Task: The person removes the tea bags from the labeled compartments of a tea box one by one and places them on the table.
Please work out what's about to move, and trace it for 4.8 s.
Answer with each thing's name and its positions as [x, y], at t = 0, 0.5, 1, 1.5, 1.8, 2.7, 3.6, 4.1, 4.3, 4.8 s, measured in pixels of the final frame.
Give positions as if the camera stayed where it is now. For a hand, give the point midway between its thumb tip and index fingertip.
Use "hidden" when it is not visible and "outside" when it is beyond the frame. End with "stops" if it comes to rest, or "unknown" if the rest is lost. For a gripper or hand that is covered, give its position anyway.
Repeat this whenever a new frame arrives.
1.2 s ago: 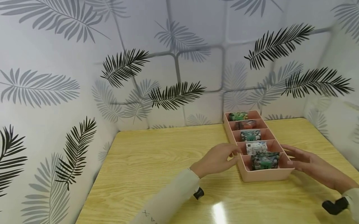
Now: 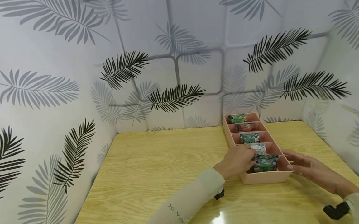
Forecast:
dark tea bag with green label: [265, 165] [265, 165] [265, 166] [262, 165] [256, 156] [219, 152] [180, 148] [167, 146] [164, 146] [156, 145]
left hand: [250, 157] [250, 158] [253, 161] [252, 154] [244, 146] [209, 140] [174, 137] [162, 136] [159, 136] [152, 136]

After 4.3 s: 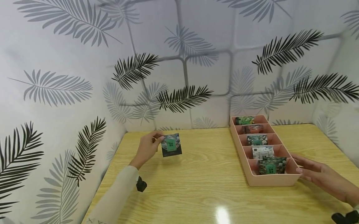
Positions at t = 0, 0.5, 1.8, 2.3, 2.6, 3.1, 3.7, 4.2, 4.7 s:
dark tea bag with green label: [171, 145] [163, 144] [153, 144] [153, 144] [152, 144] [152, 144] stops
left hand: [166, 135] [160, 135] [153, 136] [153, 136] [153, 137] [152, 139] [154, 136] [166, 136] [187, 138]

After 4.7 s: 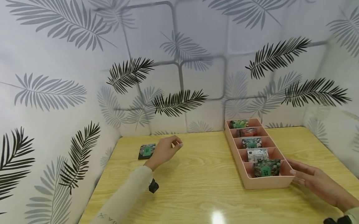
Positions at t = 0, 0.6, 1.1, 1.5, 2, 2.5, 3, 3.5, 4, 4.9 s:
dark tea bag with green label: [266, 170] [266, 170] [266, 170] [266, 170] [266, 170] [267, 169] [267, 170] [268, 169] [268, 169] [252, 157]
left hand: [183, 142] [224, 153] [241, 158] [247, 161] [248, 162] [251, 163] [252, 165] [257, 165] [255, 159] [238, 145]

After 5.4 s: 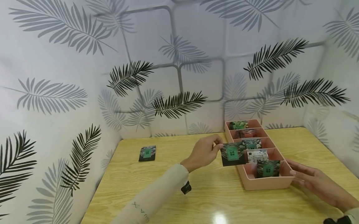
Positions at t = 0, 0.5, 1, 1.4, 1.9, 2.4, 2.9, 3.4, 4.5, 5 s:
dark tea bag with green label: [233, 154] [219, 154] [205, 152] [194, 149] [183, 148] [175, 149] [168, 149] [167, 150] [166, 152] [167, 153]
left hand: [221, 142] [209, 143] [197, 142] [187, 139] [178, 139] [171, 140] [166, 139] stops

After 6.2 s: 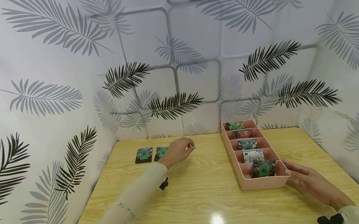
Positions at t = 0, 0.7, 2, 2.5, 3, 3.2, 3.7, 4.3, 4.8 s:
dark tea bag with green label: [264, 169] [264, 169] [264, 169] [264, 169] [267, 171] [268, 171] [263, 171] [258, 167] [250, 155]
left hand: [194, 145] [213, 147] [246, 154] [252, 159] [255, 163] [255, 163] [255, 160] [248, 153] [237, 143]

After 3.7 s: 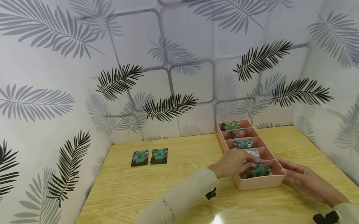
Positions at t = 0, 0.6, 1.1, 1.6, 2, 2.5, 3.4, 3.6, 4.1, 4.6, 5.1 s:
dark tea bag with green label: [259, 170] [254, 166] [245, 155] [233, 152] [222, 150] [208, 149] [188, 149] [186, 150] [180, 151] [178, 152] [178, 154]
left hand: [251, 160] [244, 152] [232, 143] [221, 141] [211, 139] [200, 139] [182, 139] [180, 140] [175, 141] [173, 143] [173, 144]

